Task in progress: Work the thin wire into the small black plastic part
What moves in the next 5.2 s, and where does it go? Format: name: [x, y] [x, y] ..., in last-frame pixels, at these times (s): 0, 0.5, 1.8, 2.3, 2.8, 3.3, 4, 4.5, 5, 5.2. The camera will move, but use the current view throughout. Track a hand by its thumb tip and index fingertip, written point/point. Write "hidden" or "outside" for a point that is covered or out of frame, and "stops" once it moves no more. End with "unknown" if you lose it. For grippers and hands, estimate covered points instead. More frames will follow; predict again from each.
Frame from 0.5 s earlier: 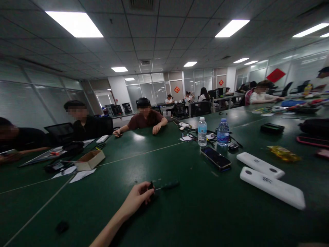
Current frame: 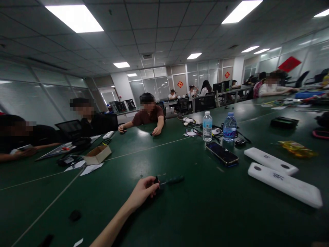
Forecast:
small black plastic part: [156, 181] [153, 181] [148, 178] stops
left hand: [159, 184]/[160, 185] [156, 183]/[158, 183] [148, 177]/[153, 176] [149, 178]/[153, 177] stops

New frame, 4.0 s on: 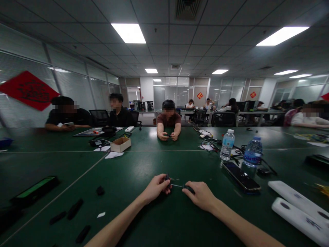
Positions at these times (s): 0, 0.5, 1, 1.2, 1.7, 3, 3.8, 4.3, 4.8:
thin screwdriver with dark green handle: [185, 187] [185, 187] [184, 185] [185, 185] [188, 179] [185, 187] stops
right hand: [185, 189]/[185, 189] [185, 190]/[185, 189] [185, 189]/[185, 189] [185, 188]/[186, 189] [188, 182]/[188, 183] [185, 190]/[186, 191] stops

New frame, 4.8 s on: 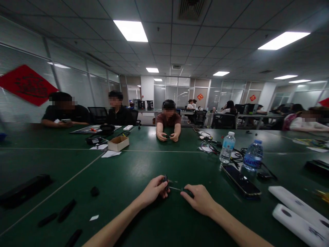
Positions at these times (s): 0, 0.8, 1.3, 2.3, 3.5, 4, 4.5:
thin screwdriver with dark green handle: [184, 191] [183, 192] [183, 191] [183, 191] [183, 191] [188, 182] [184, 189]
right hand: [183, 193]/[184, 195] [183, 193]/[184, 195] [183, 194]/[184, 195] [183, 194]/[184, 196] [183, 193]/[184, 193] [187, 184]/[186, 187] [183, 192]/[183, 193]

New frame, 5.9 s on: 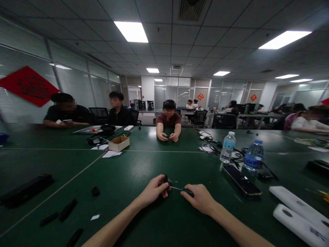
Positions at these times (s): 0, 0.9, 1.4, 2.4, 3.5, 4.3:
thin screwdriver with dark green handle: [184, 190] [184, 190] [184, 191] [184, 190] [189, 181] [184, 191]
right hand: [184, 193]/[184, 194] [183, 193]/[185, 194] [184, 193]/[185, 195] [184, 192]/[185, 194] [188, 183]/[187, 186] [184, 194]/[185, 195]

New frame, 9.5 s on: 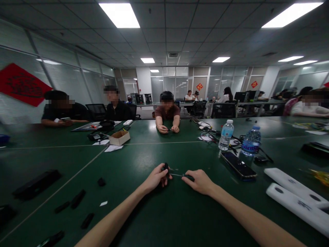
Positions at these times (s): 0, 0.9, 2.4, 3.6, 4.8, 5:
thin screwdriver with dark green handle: [184, 176] [189, 166] [184, 175] stops
right hand: [184, 178]/[186, 180] [189, 167]/[188, 171] [184, 177]/[186, 178] [184, 179]/[185, 180] stops

